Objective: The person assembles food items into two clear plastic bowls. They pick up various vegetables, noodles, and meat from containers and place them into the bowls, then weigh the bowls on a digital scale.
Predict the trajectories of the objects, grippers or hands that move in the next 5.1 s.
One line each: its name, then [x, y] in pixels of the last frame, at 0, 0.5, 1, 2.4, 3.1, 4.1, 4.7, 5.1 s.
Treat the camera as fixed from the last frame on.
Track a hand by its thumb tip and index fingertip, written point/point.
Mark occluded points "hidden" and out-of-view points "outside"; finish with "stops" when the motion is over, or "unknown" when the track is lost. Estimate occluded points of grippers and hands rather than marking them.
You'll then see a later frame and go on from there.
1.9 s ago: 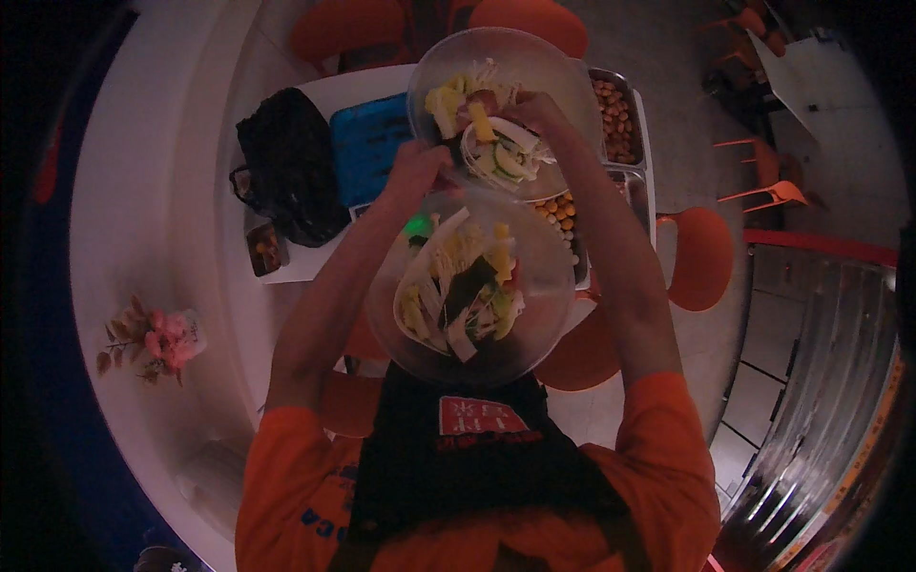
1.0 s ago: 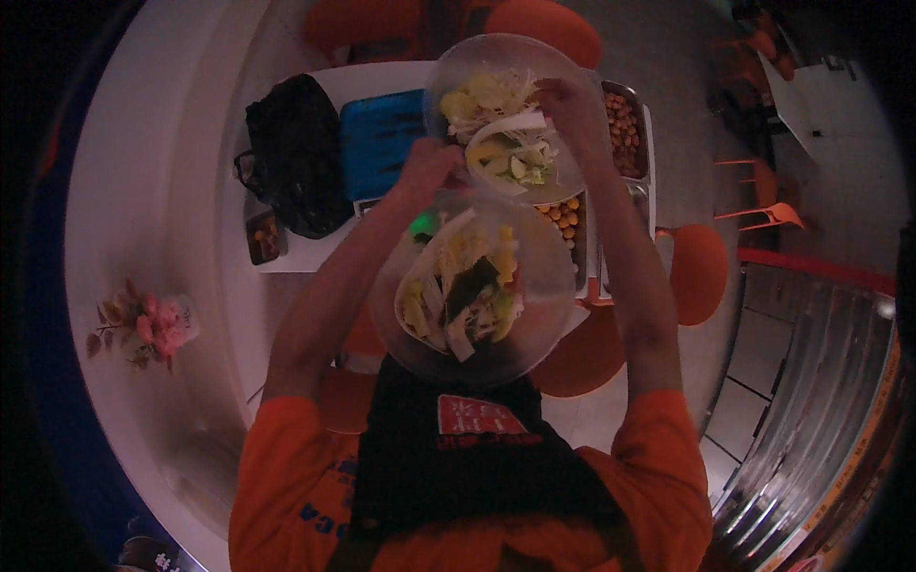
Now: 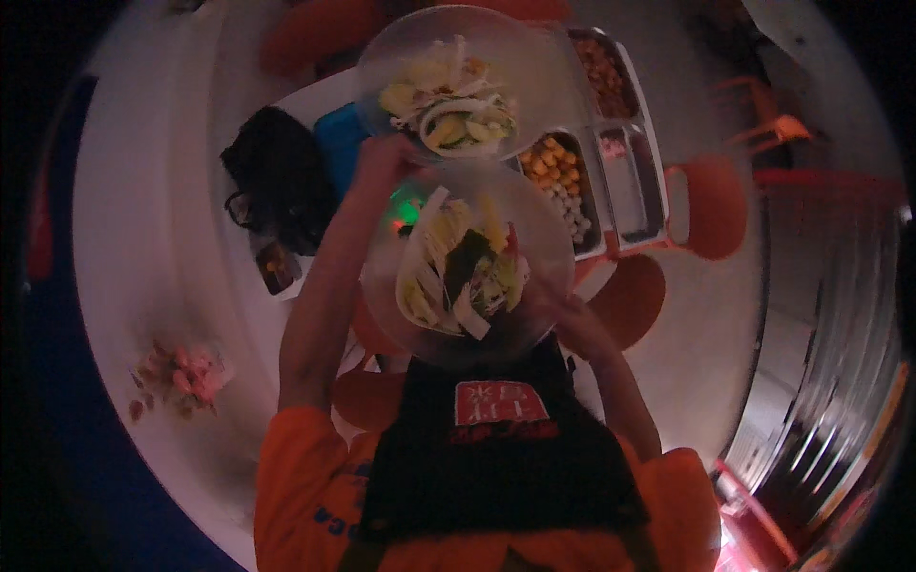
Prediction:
clear bowl of vegetables with cucumber slices: [457, 89] [485, 53] [704, 283] [655, 215] stops
clear bowl of vegetables with dark kelp: [468, 263] [575, 257] hidden hidden hidden hidden hidden hidden
left hand: [412, 146]/[413, 149] [413, 124]/[415, 121] [642, 276]/[638, 269] [523, 389]/[519, 385] [723, 320]/[725, 300] [301, 546]/[302, 553] [309, 559]/[314, 566] [302, 567]/[313, 571]
right hand: [544, 297]/[537, 282] [606, 328]/[597, 316] [658, 328]/[663, 315] [651, 246]/[643, 243] [653, 290]/[648, 293] [565, 284]/[570, 282] [539, 241]/[540, 238] [497, 259]/[499, 250]

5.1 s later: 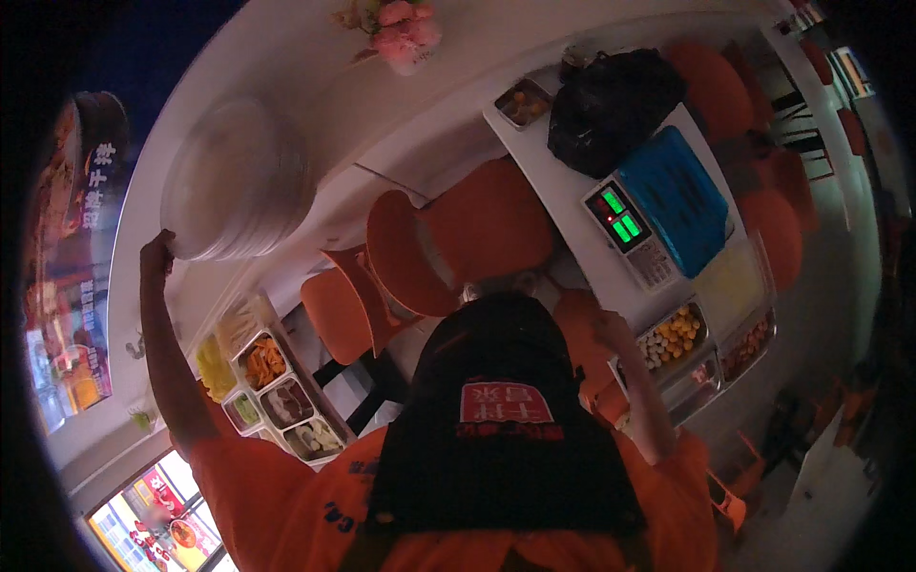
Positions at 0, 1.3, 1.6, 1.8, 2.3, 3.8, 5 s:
clear plastic bowl for sprouts, meat and potato: hidden [219, 165] [255, 143] [405, 192] [487, 257] [523, 113] [488, 67]
clear plastic bowl for bean sprouts: hidden hidden [254, 146] [404, 195] [485, 259] [468, 282] [504, 225]
left hand: [170, 232]/[170, 247] [164, 222]/[169, 228] [206, 251]/[222, 236] [314, 258]/[323, 244] [379, 216]/[412, 212] [446, 136]/[448, 142] [449, 112]/[452, 117]
right hand: [594, 327]/[599, 325] [539, 320]/[539, 322] [497, 257]/[494, 221] [505, 255]/[517, 223] [532, 313]/[544, 292] [525, 348]/[549, 300] [604, 152]/[601, 151]

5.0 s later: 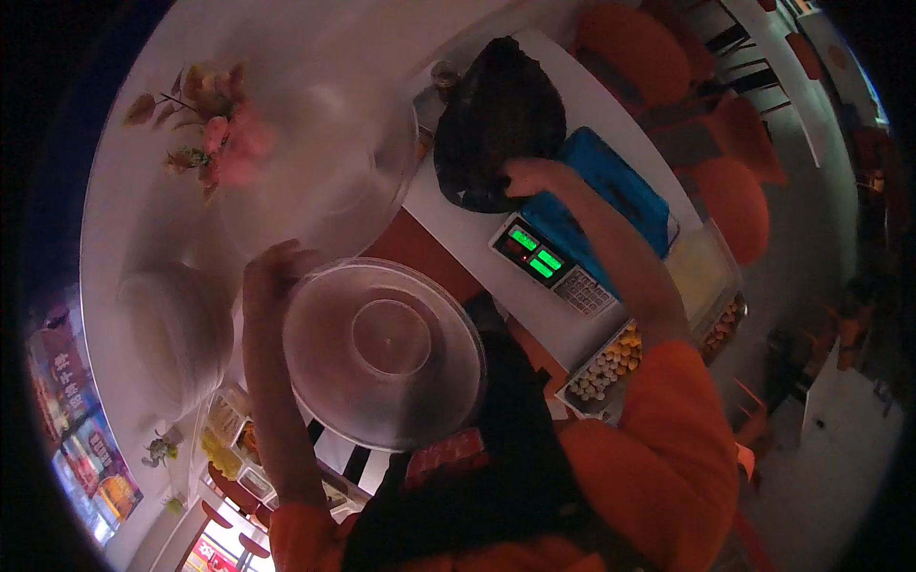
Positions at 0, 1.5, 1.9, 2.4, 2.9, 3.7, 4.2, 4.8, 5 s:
clear plastic bowl for sprouts, meat and potato: [321, 164] [368, 148] [373, 144] [407, 146] [428, 136] [295, 169] [294, 161] [314, 156] [319, 154]
clear plastic bowl for bean sprouts: [385, 352] [400, 340] [400, 337] [413, 331] [421, 326] [376, 352] [375, 348] [379, 339] [382, 336]
black plastic bag: [498, 126] [461, 110] stops
small handful of bean sprouts: hidden [518, 112] [522, 107] [532, 61] [408, 146] [305, 187] [297, 180] [308, 170] [316, 165]
left hand: [293, 248]/[302, 246] [317, 222]/[326, 221] [320, 215]/[329, 218] [350, 212]/[351, 220] [371, 203]/[370, 207] [261, 260]/[274, 249] [262, 259]/[272, 245] [271, 235]/[283, 228] [276, 231]/[287, 225]
right hand: [508, 182]/[506, 178] [518, 108]/[521, 96] [529, 100]/[533, 88] [543, 59]/[548, 43] [429, 146]/[435, 126] [489, 123]/[484, 114] [508, 120]/[505, 105] [523, 105]/[530, 99] [516, 94]/[526, 81]

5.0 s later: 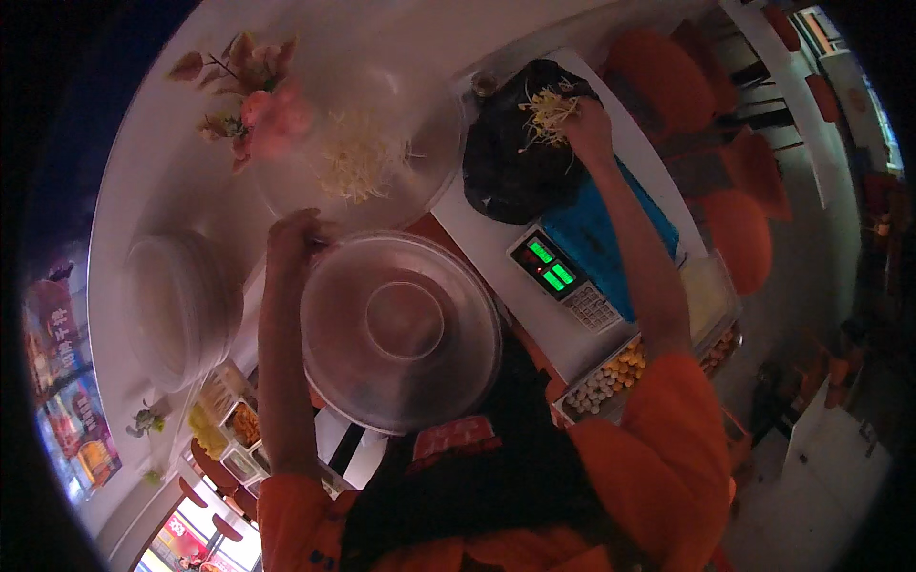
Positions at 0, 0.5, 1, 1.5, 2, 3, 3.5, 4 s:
clear plastic bowl for sprouts, meat and potato: [361, 146] [365, 149] [390, 149] [407, 141] [398, 137] [299, 201] [301, 207] [297, 217]
clear plastic bowl for bean sprouts: [402, 329] [404, 330] [415, 326] [424, 325] [420, 326] [383, 370] [385, 374] [379, 379]
small handful of bean sprouts: [356, 156] [360, 158] [384, 159] [402, 156] [394, 159] [306, 214] [306, 222] [300, 229]
large handful of bean sprouts: [550, 116] [547, 136] [578, 126] [618, 71] [421, 342] [383, 386] [381, 393] [377, 395]
small metal tray of food balls: hidden hidden hidden hidden hidden [439, 160] [432, 173] [425, 185]
left hand: [309, 215]/[320, 211] [315, 215]/[325, 217] [336, 208]/[338, 218] [351, 203]/[354, 213] [338, 202]/[343, 212] [273, 291]/[281, 279] [275, 290]/[284, 277] [274, 300]/[281, 285]
right hand: [553, 115]/[563, 103] [554, 134]/[554, 123] [591, 129]/[590, 109] [624, 81]/[635, 65] [449, 350]/[428, 312] [440, 181]/[441, 165] [456, 192]/[458, 182] [460, 195]/[458, 178]

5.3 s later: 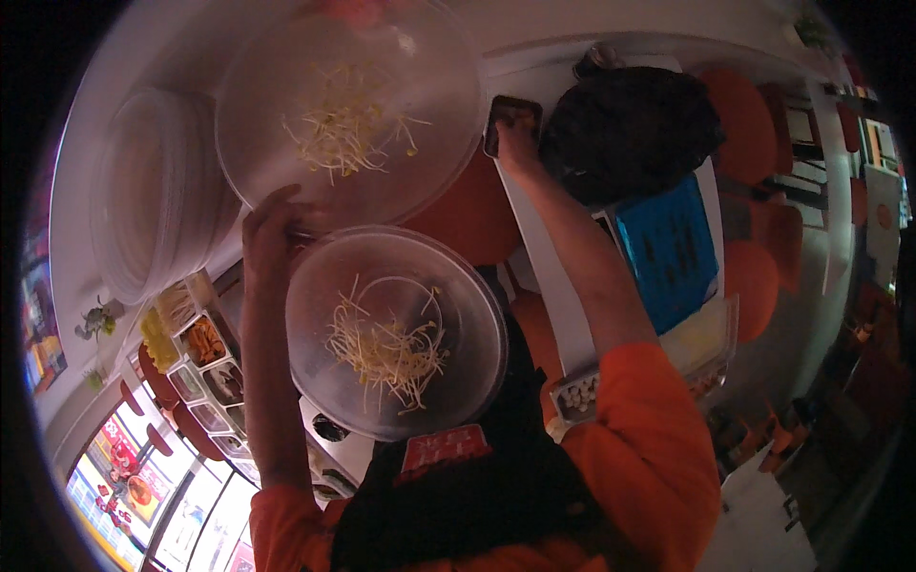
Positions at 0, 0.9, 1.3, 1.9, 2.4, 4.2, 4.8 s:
clear plastic bowl for sprouts, meat and potato: [351, 109] [360, 109] [374, 105] [375, 111] [368, 107] [382, 106] [393, 107]
clear plastic bowl for bean sprouts: [396, 330] [400, 328] [406, 323] stops
small handful of bean sprouts: [343, 129] [351, 129] [367, 125] [364, 130] [355, 137] [366, 130] [367, 122]
large handful of bean sprouts: [385, 350] [388, 349] [391, 347] [392, 347] [387, 345] [391, 333] [389, 337]
orange and brown food balls: hidden [510, 135] [407, 81] [420, 122] [402, 127] [424, 113] [432, 113]
yellow and brown food pieces: hidden hidden hidden hidden [532, 116] [388, 136] [398, 137]
pink sliced meat: hidden hidden hidden hidden hidden [513, 385] [448, 368]
left hand: [290, 204]/[301, 189] [296, 200]/[307, 188] [309, 182]/[323, 175] [310, 190]/[323, 179] [311, 183]/[326, 187] [311, 173]/[325, 164] [316, 173]/[331, 164]
right hand: [504, 138]/[502, 121] [505, 134]/[508, 126] [447, 50]/[451, 36] [505, 124]/[506, 116] [526, 117]/[535, 99] [542, 373]/[556, 327] [469, 368]/[451, 328]

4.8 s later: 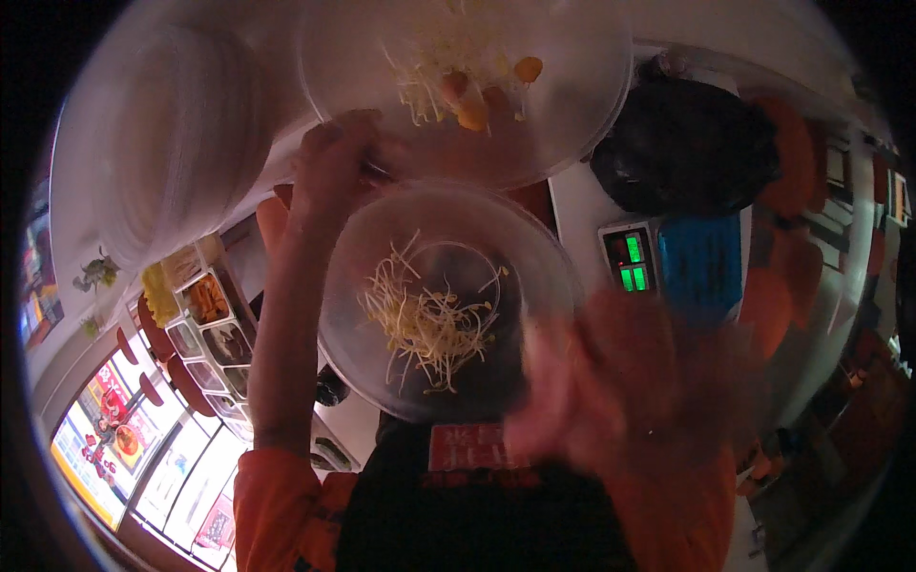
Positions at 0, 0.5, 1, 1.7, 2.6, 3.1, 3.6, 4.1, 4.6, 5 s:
clear plastic bowl for sprouts, meat and potato: [465, 69] [446, 52] [449, 40] [636, 68] [771, 263] [773, 294] [762, 343] [771, 327] [767, 273] [765, 282]
clear plastic bowl for bean sprouts: [447, 300] [451, 297] [443, 291] [461, 281] [579, 377] [613, 388] [621, 401] [627, 401] [621, 392] [617, 392]
small handful of bean sprouts: [432, 80] [468, 76] [449, 64] [621, 95] [763, 266] [763, 298] [756, 344] [764, 332] [765, 275] [761, 287]
large handful of bean sprouts: [426, 322] [430, 320] [428, 312] [439, 303] [555, 396] [592, 404] [594, 413] [599, 421] [609, 405] [604, 404]
orange and brown food balls: [514, 84] [514, 72] [507, 67] [648, 124] [744, 294] [746, 323] [738, 370] [747, 357] [745, 302] [742, 314]
yellow and brown food pieces: [465, 103] [467, 108] [459, 97] [590, 123] [724, 285] [731, 314] [726, 358] [733, 346] [728, 298] [725, 308]
pink sliced meat: [551, 393] [443, 72] [438, 60] [597, 81] [751, 261] [756, 292] [750, 336] hidden hidden hidden
pale yellow potato slices: hidden hidden hidden hidden hidden [701, 336] [756, 402] [759, 323] [754, 271] [751, 281]
left hand: [366, 129]/[382, 120] [371, 125]/[380, 114] [361, 105]/[373, 106] [503, 79]/[507, 76] [737, 250]/[731, 238] [752, 280]/[737, 269] [744, 316]/[732, 312] [752, 308]/[738, 303] [751, 267]/[734, 253] [750, 275]/[736, 250]
right hand: [571, 393]/[564, 350] [643, 166]/[659, 145] [640, 137]/[659, 145] [588, 328]/[603, 321] [694, 337]/[715, 341] [698, 336]/[709, 333] [761, 404]/[761, 398] [759, 406]/[761, 396] [718, 333]/[733, 343] [702, 324]/[715, 322]

